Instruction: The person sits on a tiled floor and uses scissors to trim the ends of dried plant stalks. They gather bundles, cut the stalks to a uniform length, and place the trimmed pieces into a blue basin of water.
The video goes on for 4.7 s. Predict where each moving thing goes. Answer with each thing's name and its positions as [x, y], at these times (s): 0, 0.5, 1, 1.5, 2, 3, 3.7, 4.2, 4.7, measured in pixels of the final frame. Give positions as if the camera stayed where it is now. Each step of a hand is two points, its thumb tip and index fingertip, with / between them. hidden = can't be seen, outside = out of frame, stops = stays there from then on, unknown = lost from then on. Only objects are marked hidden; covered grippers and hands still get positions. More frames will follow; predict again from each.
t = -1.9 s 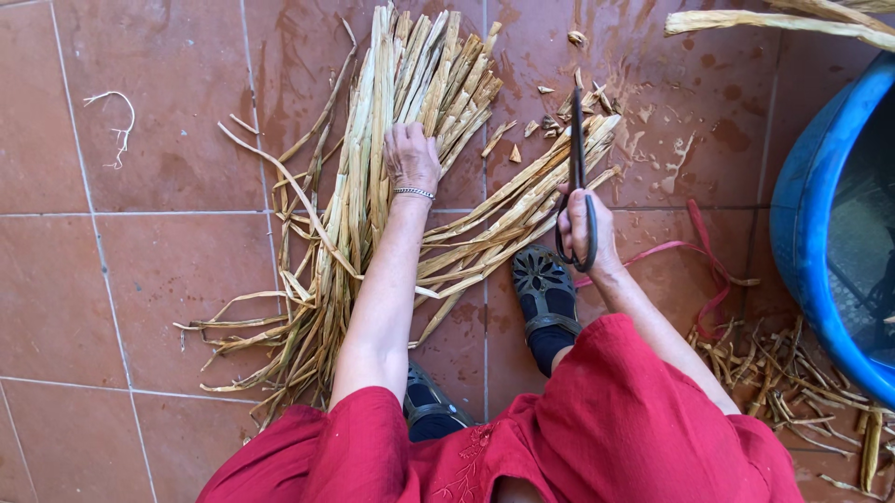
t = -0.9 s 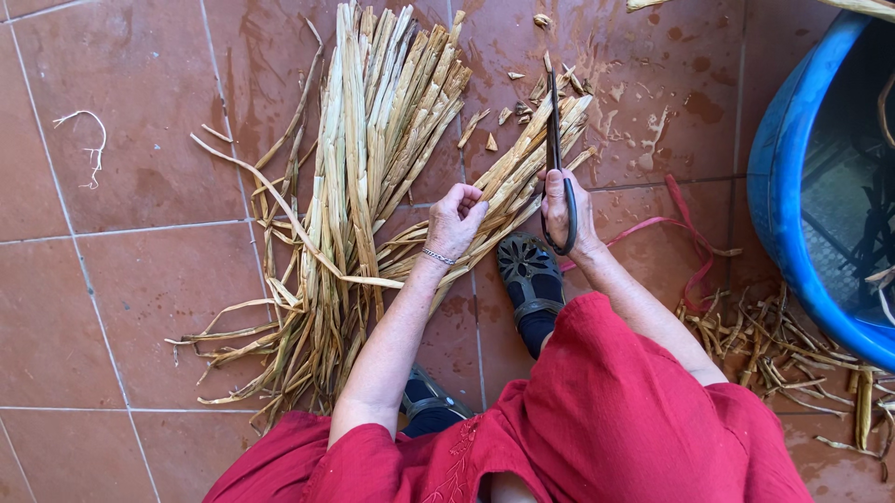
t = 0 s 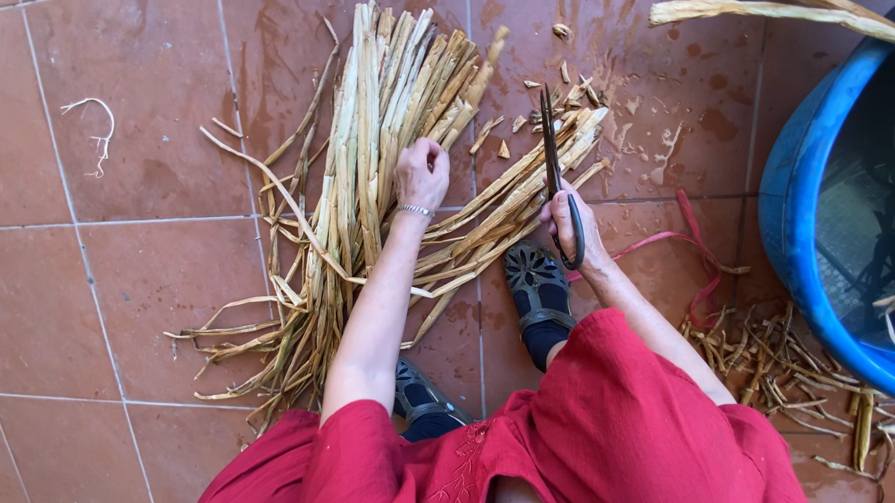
black scissors: [555, 182] [562, 176] [556, 179] [586, 181] [541, 198] [521, 201] [523, 208] [581, 186] [646, 189]
single dried stalk: [454, 123] [498, 184] hidden hidden hidden hidden hidden hidden hidden
single dried stalk: hidden hidden hidden hidden [462, 156] [481, 169] [488, 174] [468, 169] [449, 163]
left hand: [442, 152]/[437, 153] [472, 205]/[472, 203] [483, 214]/[482, 214] [463, 174]/[459, 173] [448, 165]/[445, 165] [486, 151]/[489, 149] [492, 159]/[489, 159] [498, 167]/[489, 143] [357, 196]/[344, 184]
right hand: [560, 193]/[549, 176] [564, 185]/[549, 173] [553, 189]/[537, 187] [580, 188]/[563, 185] [538, 206]/[533, 194] [530, 211]/[507, 197] [516, 225]/[520, 196] [572, 196]/[559, 199] [634, 209]/[668, 183]

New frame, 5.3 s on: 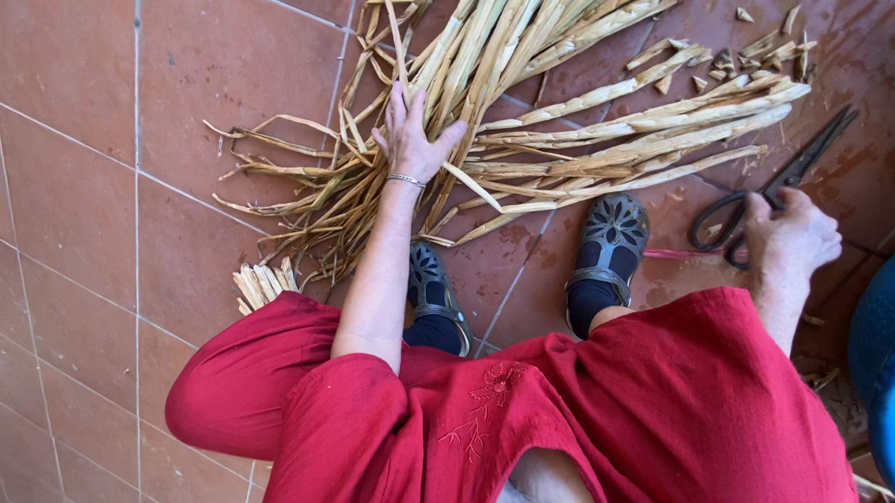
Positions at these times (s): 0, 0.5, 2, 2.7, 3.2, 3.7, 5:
large bundle of dried stalks: [436, 105] [439, 113] [374, 61] [417, 133] stops
small bundle of dried stalks: [615, 147] [619, 151] [594, 180] [592, 152] [553, 68] [570, 123] [589, 101]
long bent dried stalk: [408, 98] [360, 180] hidden hidden hidden hidden hidden
left hand: [461, 132]/[420, 90] [401, 196]/[369, 174] [406, 73]/[395, 43] [546, 248]/[543, 198] [489, 56]/outside [578, 177]/[596, 83] [582, 202]/[582, 63]
right hand: [744, 202]/[770, 192] [548, 217]/[523, 150] [562, 199]/[539, 182] [577, 160]/[552, 140] [581, 148]/[580, 66] [531, 204]/[536, 65] outside

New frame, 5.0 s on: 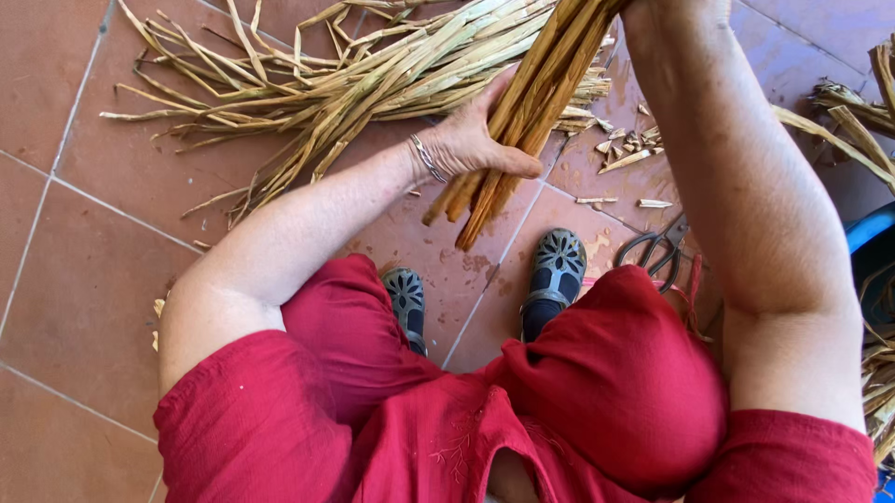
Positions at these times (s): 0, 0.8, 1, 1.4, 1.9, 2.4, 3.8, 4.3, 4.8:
small bundle of dried stalks: [538, 98] [471, 109] [475, 124] [469, 122] [449, 116] [477, 120] [473, 110] [509, 148] [554, 191]
thin dark-tipped stalk: hidden [529, 89] [529, 97] [542, 97] [604, 75] [644, 94] [644, 94] [644, 94] hidden
left hand: [532, 174]/[534, 71] [485, 123]/[501, 100] [498, 141]/[514, 131] [482, 155]/[500, 121] [465, 146]/[478, 117] [503, 135]/[504, 107] [496, 125]/[502, 114] [494, 224]/[502, 181] [441, 293]/[472, 263]
right hand: outside [519, 222]/[517, 217] [518, 215]/[517, 210] [520, 184]/[507, 196] [596, 145]/[602, 148] [498, 200]/[504, 199] [498, 240]/[503, 211] [559, 175]/[515, 139] [650, 120]/[614, 69]

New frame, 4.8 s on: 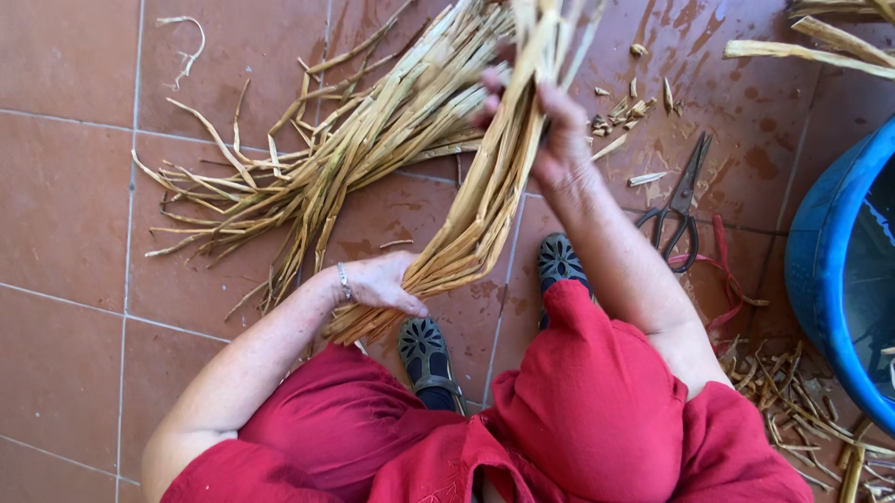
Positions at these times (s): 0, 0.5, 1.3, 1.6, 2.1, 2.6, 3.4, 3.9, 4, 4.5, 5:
black scissors: [680, 204] [680, 204] [680, 204] [661, 183] [659, 190] [601, 217] [553, 231] [551, 236] [565, 222] [606, 161] [609, 162]
small bundle of dried stalks: [489, 189] [468, 180] [477, 182] [460, 178] [441, 170] [440, 174] [438, 167] [431, 166] [428, 167] [433, 161] [403, 156]
left hand: [424, 315]/[451, 276] [358, 323]/[375, 288] [494, 195]/[499, 186] [482, 180]/[481, 176] [463, 179]/[461, 169] [466, 183]/[459, 171] [462, 179]/[455, 167] [458, 176]/[450, 163] [457, 177]/[450, 163] [451, 179]/[451, 172] [411, 154]/[412, 161]
right hand: [540, 93]/[499, 54] [551, 63]/[541, 62] [525, 140]/[528, 138] [621, 210]/[644, 197] [639, 224]/[668, 211] [591, 234]/[590, 207] [543, 266]/[550, 227] [536, 262]/[543, 234] [548, 245]/[551, 223] [600, 160]/[569, 170] [588, 179]/[579, 161]

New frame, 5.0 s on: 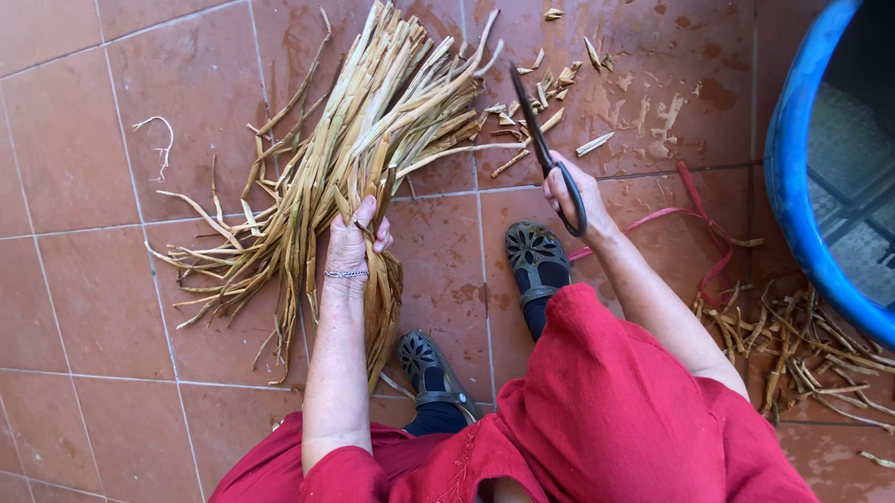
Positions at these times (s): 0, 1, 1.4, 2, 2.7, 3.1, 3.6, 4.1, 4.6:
black scissors: [547, 161] [520, 212] [506, 192] [498, 143] [531, 185] [518, 174] [521, 162] [541, 151] [496, 188]
small bundle of dried stalks: [364, 203] [368, 205] [378, 207] [378, 220] [353, 217] [345, 222] [332, 222] [318, 231] [316, 230]
left hand: [369, 200]/[374, 204] [369, 201]/[379, 210] [380, 206]/[390, 212] [384, 227]/[390, 229] [356, 207]/[367, 213] [344, 212]/[368, 210] [329, 213]/[351, 219] [302, 215]/[336, 214] [297, 211]/[338, 198]
right hand: [551, 172]/[541, 154] [523, 231]/[520, 199] [506, 212]/[503, 183] [502, 143]/[496, 158] [548, 173]/[519, 198] [523, 157]/[503, 181] [543, 145]/[503, 173] [544, 150]/[520, 163] [516, 175]/[476, 204]

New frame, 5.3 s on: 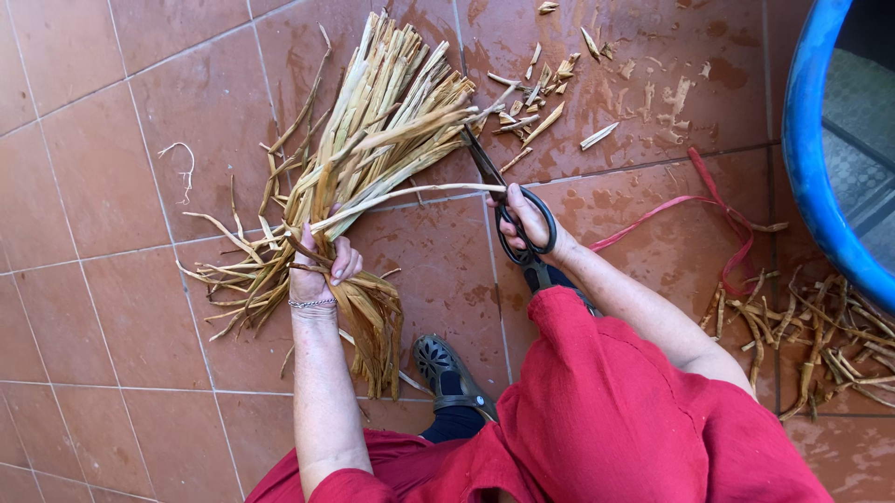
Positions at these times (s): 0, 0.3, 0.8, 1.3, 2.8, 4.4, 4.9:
black scissors: [503, 194] [517, 201] [490, 191] [494, 177] [477, 201] [511, 157] [569, 140]
small bundle of dried stalks: [324, 240] [322, 236] [322, 241] [319, 240] [313, 257] [292, 262] [185, 318]
left hand: [304, 225]/[341, 208] [301, 223]/[337, 206] [302, 224]/[339, 212] [303, 225]/[340, 213] [296, 258]/[338, 245] [288, 256]/[313, 242] [188, 306]/[168, 289]
right hand: [516, 187]/[489, 208] [528, 198]/[504, 212] [506, 183]/[477, 200] [498, 168]/[490, 192] [485, 192]/[489, 226] [514, 164]/[499, 174] [568, 128]/[557, 142]

